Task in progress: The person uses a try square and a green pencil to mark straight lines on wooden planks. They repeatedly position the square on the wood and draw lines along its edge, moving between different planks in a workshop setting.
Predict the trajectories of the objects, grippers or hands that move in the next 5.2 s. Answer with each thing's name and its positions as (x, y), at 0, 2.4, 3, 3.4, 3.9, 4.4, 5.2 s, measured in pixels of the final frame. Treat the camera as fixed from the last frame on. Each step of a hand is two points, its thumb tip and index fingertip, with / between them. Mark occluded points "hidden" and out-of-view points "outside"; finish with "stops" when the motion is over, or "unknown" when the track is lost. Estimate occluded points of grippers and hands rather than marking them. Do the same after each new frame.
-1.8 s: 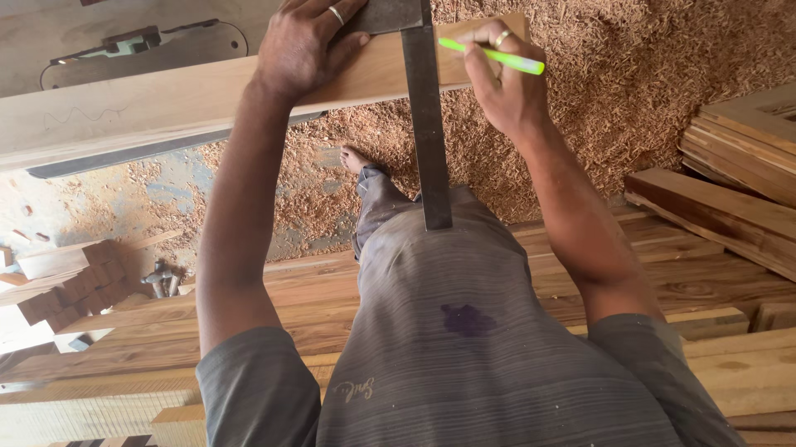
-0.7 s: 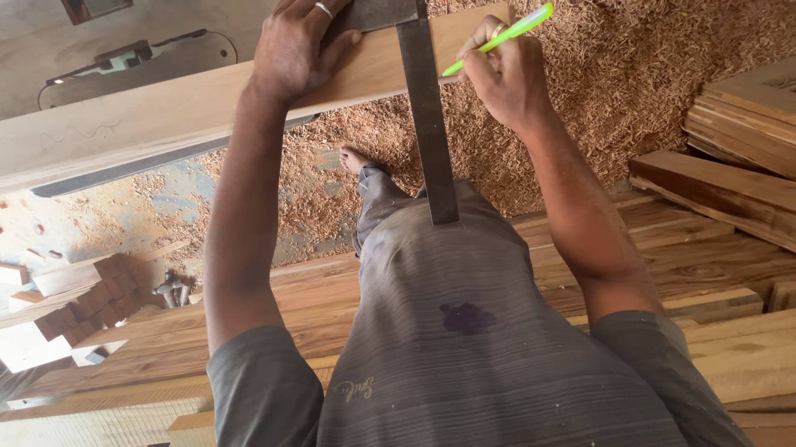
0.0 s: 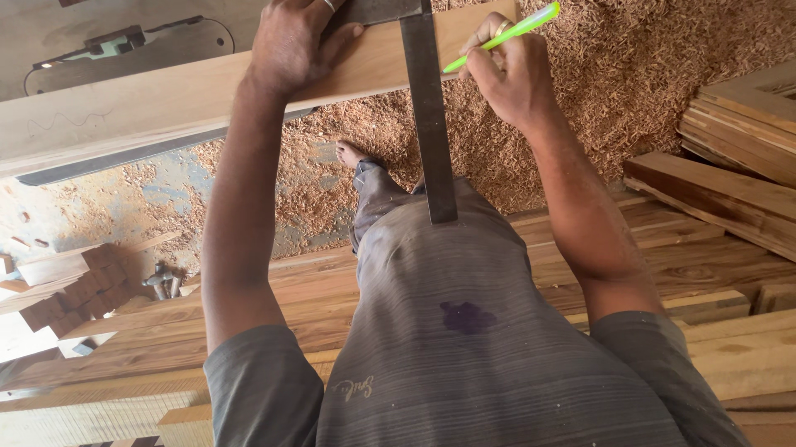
metal try square: (423, 72) (424, 73) (422, 73) (425, 73) (424, 71) (441, 67) (471, 61)
green pencil: (501, 38) (502, 40) (446, 10) (492, 48) (481, 48) (538, 41) (540, 32)
left hand: (354, 32)/(339, 2) (355, 34)/(342, 10) (355, 35)/(340, 15) (357, 33)/(346, 5) (355, 27)/outside (376, 23)/outside (404, 18)/outside
right hand: (478, 44)/(472, 55) (478, 44)/(472, 53) (467, 4)/(461, 3) (470, 36)/(469, 43) (460, 37)/(464, 40) (516, 38)/(509, 39) (520, 34)/(514, 47)

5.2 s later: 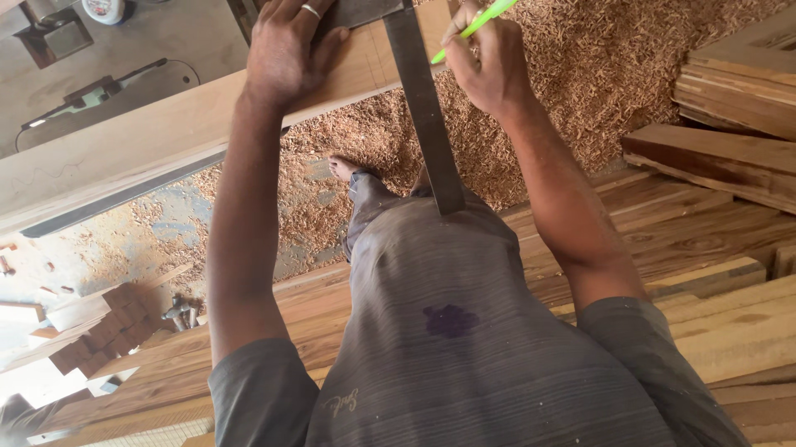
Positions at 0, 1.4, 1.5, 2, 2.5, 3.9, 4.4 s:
metal try square: (412, 65) (409, 60) (410, 62) (413, 59) (430, 54) stops
green pencil: (475, 26) outside (465, 12) (501, 33) (500, 32) (478, 20) (535, 34)
left hand: (338, 33)/outside (338, 32)/outside (340, 33)/outside (344, 27)/outside (364, 24)/outside (363, 28)/outside (372, 23)/outside
right hand: (456, 31)/(453, 44) outside (444, 2)/(439, 2) (487, 24)/(473, 17) (486, 23)/(473, 19) (464, 4)/(462, 8) (520, 23)/(499, 21)

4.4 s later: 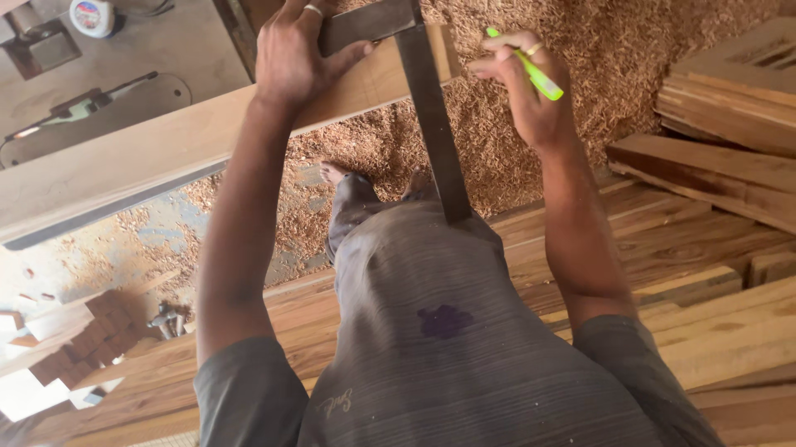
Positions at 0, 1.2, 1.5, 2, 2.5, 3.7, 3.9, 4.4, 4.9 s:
metal try square: (422, 77) outside outside (321, 29) (325, 24) (330, 26) (330, 25) (332, 24) (359, 8)
green pencil: (525, 63) outside outside outside outside outside outside outside outside
left hand: (367, 48)/(331, 5) outside/(61, 12) (233, 40)/(205, 22) (270, 65)/(262, 39) (276, 57)/(269, 37) (283, 58)/(275, 40) (282, 58)/(276, 39) (280, 57)/(274, 36) (311, 45)/(306, 18)
right hand: (511, 53)/(491, 50) outside outside outside/(390, 18) outside/(373, 21) outside/(375, 26) outside/(376, 26) outside/(373, 1) outside/(417, 4)

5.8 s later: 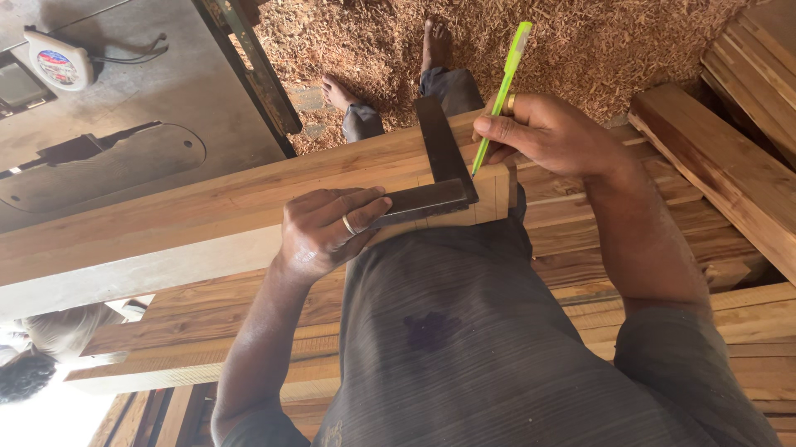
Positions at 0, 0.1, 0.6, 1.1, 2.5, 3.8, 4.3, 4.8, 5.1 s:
metal try square: (444, 187) (444, 188) (444, 187) (445, 187) outside outside outside outside hidden
green pencil: (501, 98) (501, 98) (495, 96) (537, 134) outside (157, 222) (82, 265) (59, 246) outside
long planed wooden plank: (199, 226) (199, 226) (199, 226) (199, 226) (199, 226) (199, 226) (54, 245) outside outside
left hand: (388, 218)/(386, 205) (384, 218)/(386, 205) (385, 219)/(387, 205) (384, 222)/(385, 204) (180, 313)/(129, 294) (195, 341)/(180, 320) (178, 368)/(168, 351) (175, 376)/(171, 360) (122, 401)/(119, 388)
right hand: (485, 124)/(480, 137) (484, 125)/(479, 138) (478, 124)/(477, 134) (499, 173)/(497, 174) (330, 59)/outside (180, 256)/(128, 211) (146, 282)/(66, 259) (121, 261)/(59, 237) (47, 290)/outside

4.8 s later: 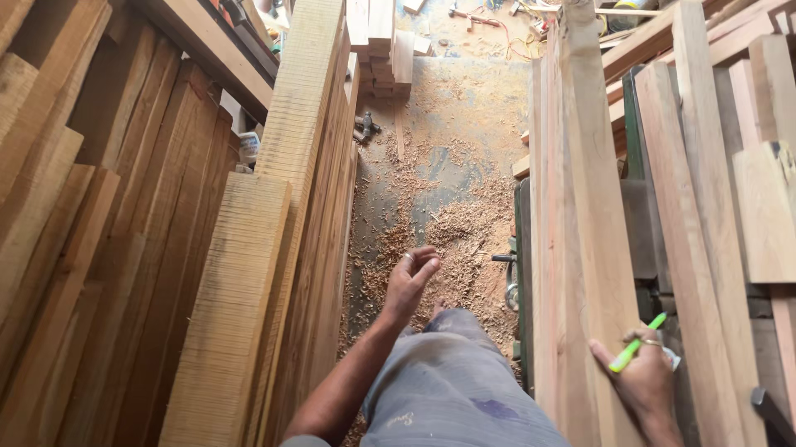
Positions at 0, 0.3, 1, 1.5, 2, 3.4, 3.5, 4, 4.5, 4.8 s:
green pencil: (637, 344) (661, 299) (425, 137) (209, 253) (181, 355) (277, 188) (354, 168) (525, 315) (605, 403) (605, 387)
long planed wooden plank: (599, 236) (588, 191) (335, 239) (212, 317) (214, 333) (239, 224) stops
left hand: (434, 261)/(432, 247) (452, 217)/(443, 200) (276, 287)/(236, 256) (217, 399)/(158, 395) outside (153, 275)/(133, 264) (194, 228)/(177, 208) (401, 223)/(413, 197) (468, 282)/(479, 261) (458, 290)/(465, 270)
right hand: (593, 347)/(632, 337) (618, 314)/(650, 301) (448, 172)/(385, 153) (241, 267)/(205, 264) (210, 361)/(182, 359) (264, 203)/(260, 191) (337, 174)/(332, 166) (517, 302)/(517, 298) (576, 372)/(619, 380) (562, 364)/(606, 373)

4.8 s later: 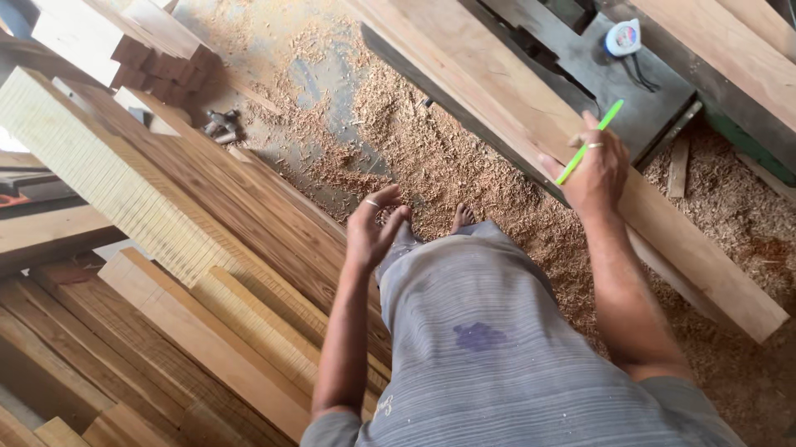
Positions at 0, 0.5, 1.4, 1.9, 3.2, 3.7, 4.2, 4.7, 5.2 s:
green pencil: (590, 143) (600, 143) (559, 97) (560, 96) (566, 91) (565, 94) stops
left hand: (407, 209)/(395, 186) (414, 211)/(406, 186) (397, 254)/(385, 234) (412, 238)/(403, 218) (355, 235)/(349, 216) (337, 231)/(331, 213) (311, 242)/(307, 226) (308, 249)/(305, 236) (367, 236)/(362, 225)
right hand: (542, 160)/(579, 133) (559, 170)/(595, 140) (518, 125)/(551, 102) (518, 127)/(553, 99) (526, 130)/(562, 90) (524, 127)/(562, 93) (525, 129)/(564, 92) (529, 127)/(564, 90) (522, 129)/(556, 97)

